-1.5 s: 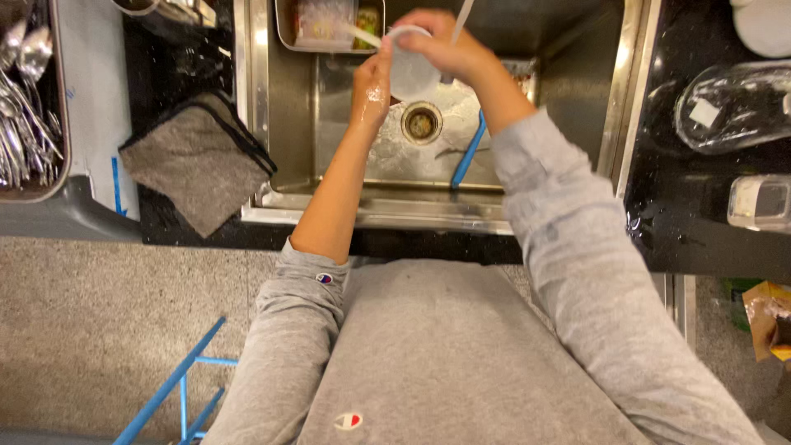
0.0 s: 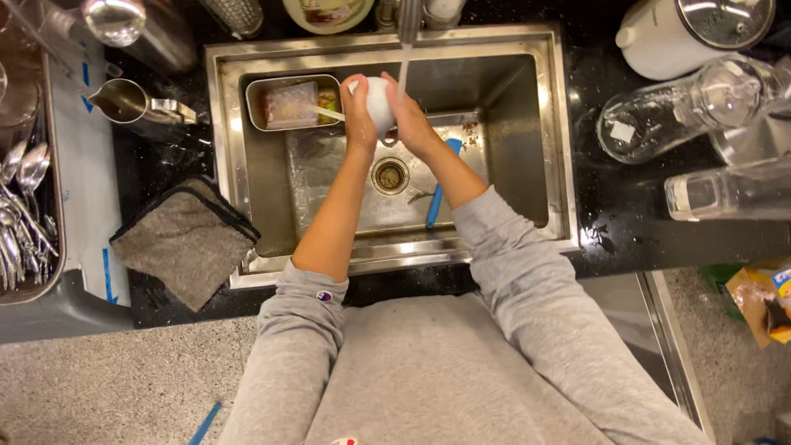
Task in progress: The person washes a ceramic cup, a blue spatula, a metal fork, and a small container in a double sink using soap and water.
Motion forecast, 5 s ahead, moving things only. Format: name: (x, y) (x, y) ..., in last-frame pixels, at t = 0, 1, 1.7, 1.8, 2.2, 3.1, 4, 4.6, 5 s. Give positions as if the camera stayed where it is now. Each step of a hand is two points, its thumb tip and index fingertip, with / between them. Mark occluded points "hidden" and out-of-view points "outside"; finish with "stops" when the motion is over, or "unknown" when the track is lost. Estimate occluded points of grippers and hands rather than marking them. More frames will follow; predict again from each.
white ceramic cup with floral print: (377, 103) (396, 101) (373, 97) (362, 96) (374, 88) (419, 104) (454, 103) (371, 88) (390, 102)
left hand: (358, 81)/(362, 75) (382, 61)/(380, 58) (327, 72)/(362, 75) (323, 82)/(353, 82) (342, 74)/(366, 77) (408, 102)/(408, 74) (451, 92)/(444, 92) (372, 80)/(356, 74) (364, 76)/(393, 86)
right hand: (394, 86)/(379, 82) (405, 85)/(399, 76) (390, 60)/(373, 78) (366, 60)/(356, 77) (377, 76)/(369, 71) (449, 83)/(420, 83) (472, 85)/(457, 79) (371, 53)/(365, 56) (413, 56)/(405, 64)

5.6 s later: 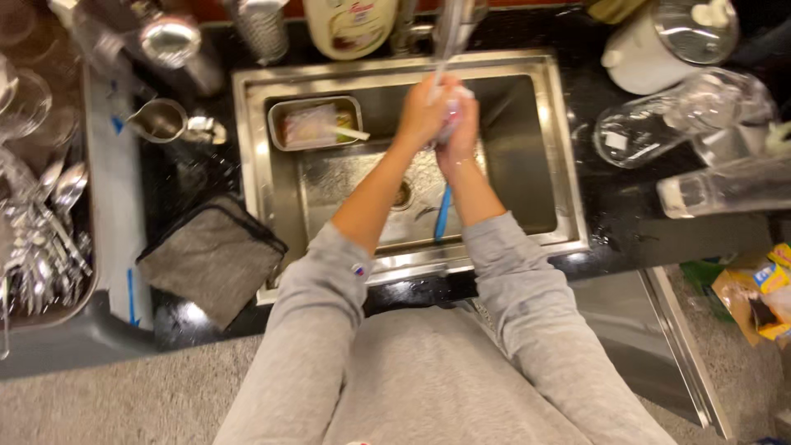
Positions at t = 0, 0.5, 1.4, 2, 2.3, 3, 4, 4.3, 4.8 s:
white ceramic cup with floral print: (452, 111) (398, 96) (398, 144) (348, 174) (335, 194) outside outside outside hidden
left hand: (452, 86)/(453, 83) (389, 77)/(400, 84) (419, 162)/(394, 128) (366, 184)/(339, 152) (353, 213)/(325, 165) outside outside (115, 245)/(102, 232) (344, 196)/(342, 195)
right hand: (467, 92)/(451, 86) (406, 79)/(402, 68) (415, 133)/(414, 146) (429, 182)/(419, 164) (414, 222)/(405, 210) (226, 259)/(205, 251) (185, 222)/(201, 222) (341, 205)/(347, 197) (449, 168)/(447, 163)

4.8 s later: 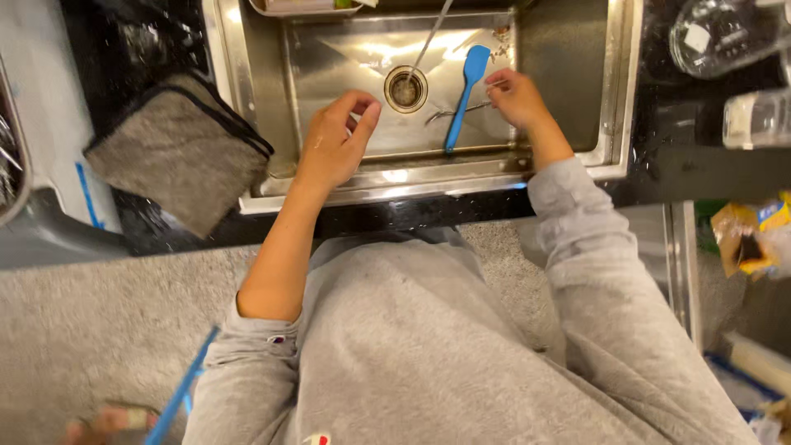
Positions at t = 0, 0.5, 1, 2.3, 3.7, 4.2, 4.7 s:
blue silicone spatula: (466, 94) (479, 116) (459, 121) (627, 90) (495, 50) (437, 73) (512, 103)
left hand: (378, 111)/(375, 108) (351, 140)/(349, 137) (398, 108)/(393, 103) (488, 38)/(491, 62) (467, 53)/(464, 60) (397, 105)/(397, 93) (452, 126)/(450, 119)
right hand: (492, 91)/(490, 84) (477, 151)/(468, 146) (464, 94)/(464, 85) (587, 101)/(593, 90) (499, 14)/outside unknown

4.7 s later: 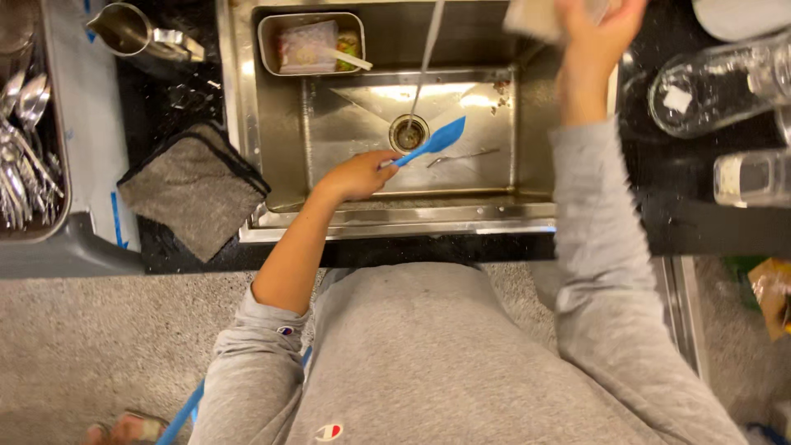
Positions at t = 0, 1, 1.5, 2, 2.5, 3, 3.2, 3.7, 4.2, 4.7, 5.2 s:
blue silicone spatula: (423, 148) (494, 112) (466, 104) (453, 114) (457, 125) (447, 134) (461, 125) (459, 118) (453, 121) (446, 112) (455, 118)
beige dishwashing sponge cloth: hidden (484, 102) (502, 93) (474, 87) (482, 93) (485, 96) (504, 90) (485, 79) (483, 71) (483, 78) (494, 88)
left hand: (397, 166)/(398, 158) (461, 144)/(452, 151) (432, 145)/(426, 157) (425, 150)/(414, 172) (433, 154)/(419, 169) (416, 164)/(395, 177) (430, 159)/(412, 172) (437, 155)/(422, 163) (433, 158)/(423, 168) (426, 155)/(412, 175) (416, 161)/(405, 158)

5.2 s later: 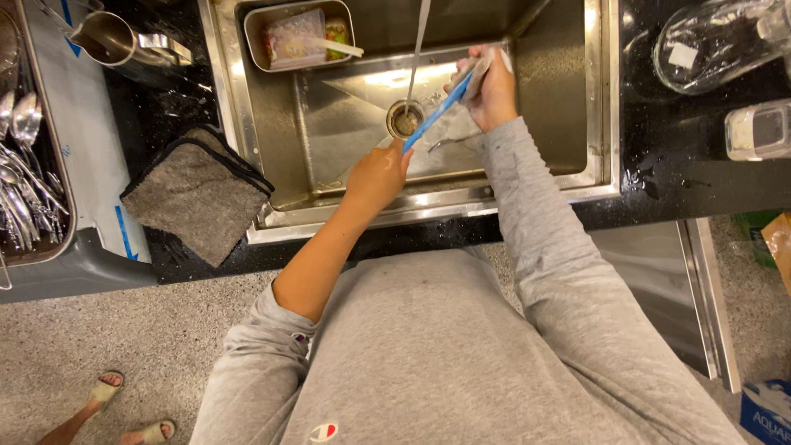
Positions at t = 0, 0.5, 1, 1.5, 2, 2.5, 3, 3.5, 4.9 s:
blue silicone spatula: (445, 105) (451, 112) (457, 99) (472, 84) (457, 73) (465, 76) (466, 78) (470, 104) (437, 71)
beige dishwashing sponge cloth: (482, 72) (492, 64) (484, 69) (457, 96) (434, 113) (453, 86) (448, 105) (481, 91) (481, 63)
left hand: (410, 153)/(398, 151) (411, 151)/(398, 150) (416, 144)/(404, 143) (430, 143)/(425, 134) (414, 150)/(409, 153) (418, 123)/(419, 151) (423, 140)/(416, 146) (426, 146)/(422, 172) (437, 74)/(430, 79)
right hand: (489, 43)/(474, 54) (490, 36)/(496, 51) (486, 40)/(487, 57) (459, 67)/(456, 73) (412, 103)/(410, 107) (452, 65)/(438, 84) (436, 82)/(443, 81) (522, 58)/(489, 63) (488, 35)/(470, 54)

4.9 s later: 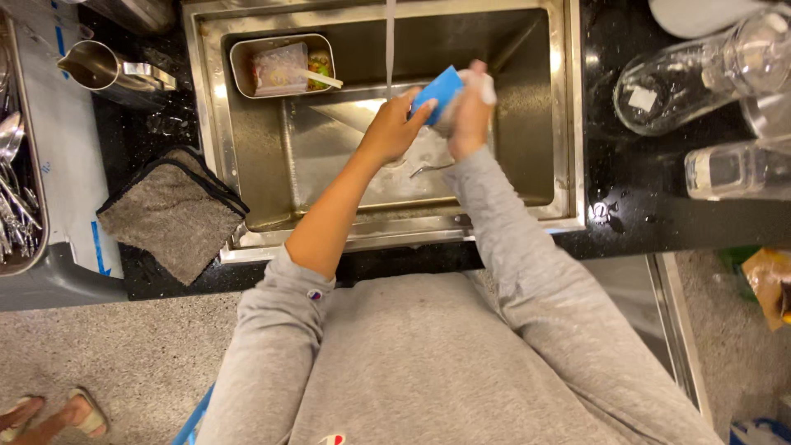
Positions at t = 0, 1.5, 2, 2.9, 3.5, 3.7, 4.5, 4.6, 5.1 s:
blue silicone spatula: (429, 100) (381, 137) (398, 106) (417, 120) (373, 101) (355, 93) (373, 96) (391, 92) (409, 101)
beige dishwashing sponge cloth: (470, 94) (483, 129) (476, 126) (495, 123) (503, 121) (500, 121) (498, 124) (501, 125) (504, 132)
left hand: (428, 103)/(422, 107) (377, 95)/(391, 98) (438, 71)/(410, 68) (394, 62)/(416, 84) (340, 62)/(351, 63) (307, 59)/(323, 59) (342, 54)/(355, 49) (371, 47)/(377, 39) (394, 36)/(404, 59)
right hand: (476, 69)/(459, 85) (517, 101)/(493, 103) (505, 99)/(485, 98) (528, 93)/(510, 97) (536, 93)/(516, 93) (534, 93)/(514, 95) (530, 98)/(512, 99) (532, 99)/(514, 100) (537, 106)/(520, 106)

